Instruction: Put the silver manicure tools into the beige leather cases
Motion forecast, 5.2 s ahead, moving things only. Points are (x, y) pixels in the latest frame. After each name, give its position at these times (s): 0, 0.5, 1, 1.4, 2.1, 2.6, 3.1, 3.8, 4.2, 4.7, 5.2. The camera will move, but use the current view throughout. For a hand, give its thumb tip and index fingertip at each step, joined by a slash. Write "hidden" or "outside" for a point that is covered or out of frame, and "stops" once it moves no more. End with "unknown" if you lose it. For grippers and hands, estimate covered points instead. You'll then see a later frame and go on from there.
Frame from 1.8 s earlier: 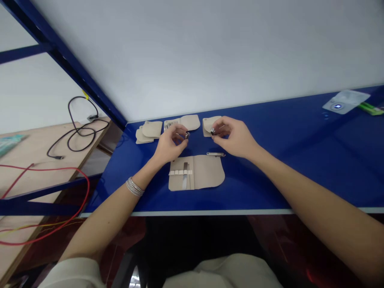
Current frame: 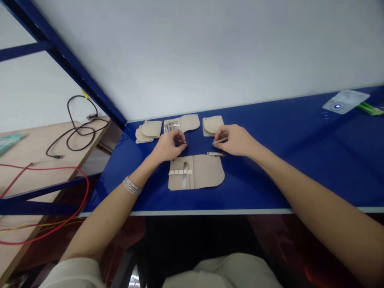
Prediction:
small silver nail clipper: (182, 142) (196, 149) (192, 142) (191, 140) (194, 142) (187, 140) (189, 146) (191, 147) stops
large silver nail clipper: (220, 141) (207, 148) (208, 141) (207, 139) (203, 142) (212, 141) (212, 143) (210, 146) stops
left hand: (185, 145)/(184, 142) (196, 151)/(198, 147) (192, 146)/(194, 139) (193, 146)/(194, 137) (196, 148)/(198, 139) (188, 145)/(189, 133) (185, 149)/(189, 146) (187, 149)/(191, 147) stops
right hand: (217, 146)/(216, 142) (207, 150)/(202, 148) (210, 145)/(204, 140) (209, 143)/(204, 136) (204, 146)/(202, 136) (212, 142)/(208, 134) (220, 147)/(213, 144) (217, 149)/(211, 146) stops

